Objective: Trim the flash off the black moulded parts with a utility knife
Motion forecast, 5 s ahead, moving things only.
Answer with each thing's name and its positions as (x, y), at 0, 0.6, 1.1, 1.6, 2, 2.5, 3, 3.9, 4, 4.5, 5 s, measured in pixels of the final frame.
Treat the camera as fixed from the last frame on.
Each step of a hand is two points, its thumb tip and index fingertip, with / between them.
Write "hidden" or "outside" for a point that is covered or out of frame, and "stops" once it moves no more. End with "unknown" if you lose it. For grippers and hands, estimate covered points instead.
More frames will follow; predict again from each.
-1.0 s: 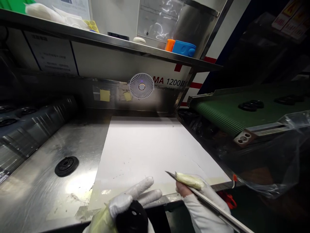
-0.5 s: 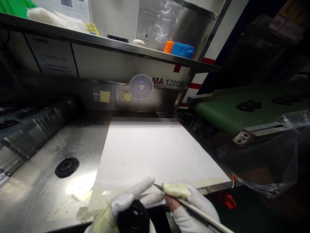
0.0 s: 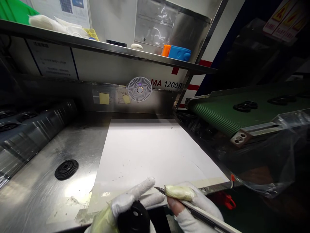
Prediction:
white utility knife: (204, 196) (213, 184) (188, 192) (204, 188) (216, 185) (177, 190) (173, 198) (171, 198) stops
black moulded disc: (134, 219) (131, 215) (148, 222) (139, 218) (137, 200) (133, 205) (131, 206) (130, 208) stops
left hand: (126, 193)/(152, 182) (128, 186)/(150, 181) (148, 203)/(161, 193) (138, 194)/(152, 189) (131, 178)/(146, 175) (129, 183)/(144, 182) (125, 183)/(142, 190) (125, 185)/(144, 195) (126, 186)/(145, 196) (125, 186)/(143, 197) (125, 187)/(144, 201)

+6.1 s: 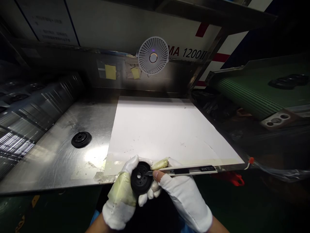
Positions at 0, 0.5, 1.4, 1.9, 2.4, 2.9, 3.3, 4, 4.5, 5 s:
white utility knife: (183, 172) (182, 171) (183, 170) (183, 169) (183, 169) (183, 170) (182, 167) (180, 166) (192, 166) (184, 171)
left hand: (136, 159)/(156, 172) (138, 158)/(157, 174) (139, 158)/(157, 176) (139, 158)/(156, 180) (140, 157)/(157, 176) (139, 157)/(156, 174) (139, 158)/(159, 181) (140, 159)/(160, 190) (138, 158)/(156, 162) (150, 176)/(152, 166)
right hand: (154, 168)/(154, 190) (154, 168)/(154, 190) (154, 169)/(155, 190) (154, 168)/(155, 190) (154, 167)/(156, 191) (153, 167)/(156, 190) (154, 168)/(158, 186) (155, 169)/(160, 191) (168, 163)/(168, 175) (165, 166)/(169, 183)

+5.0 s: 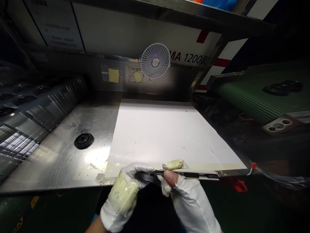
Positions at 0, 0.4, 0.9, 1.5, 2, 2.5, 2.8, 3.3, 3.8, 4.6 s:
white utility knife: (185, 175) (188, 181) (188, 181) (184, 167) (196, 160) (188, 164) (189, 170) (188, 174) (183, 165) (184, 185)
black moulded disc: (148, 178) (147, 179) (147, 178) (151, 190) (147, 185) (145, 184) (144, 183) (142, 180) (142, 181) (137, 176)
left hand: (152, 179)/(154, 169) (151, 179)/(154, 169) (151, 178)/(154, 171) (158, 198)/(165, 183) (151, 179)/(155, 170) (151, 176)/(156, 167) (149, 174)/(155, 167) (148, 172)/(152, 170) (148, 174)/(153, 172) (143, 168)/(146, 173)
right hand: (166, 169)/(171, 186) (164, 174)/(167, 181) (165, 175)/(170, 195) (165, 177)/(167, 184) (174, 165)/(177, 169) (166, 167)/(169, 174) (164, 174)/(167, 180) (167, 179)/(175, 199) (161, 166)/(165, 183) (160, 178)/(160, 192)

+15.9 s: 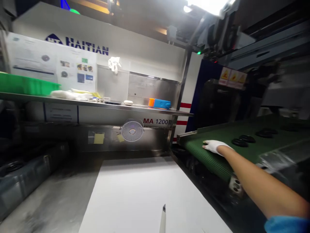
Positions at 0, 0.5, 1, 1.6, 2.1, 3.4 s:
white utility knife: (163, 220) (163, 220) (150, 220) outside outside outside
black moulded disc: (145, 220) outside outside outside outside outside
black moulded disc: (199, 182) (181, 213) (182, 227) stops

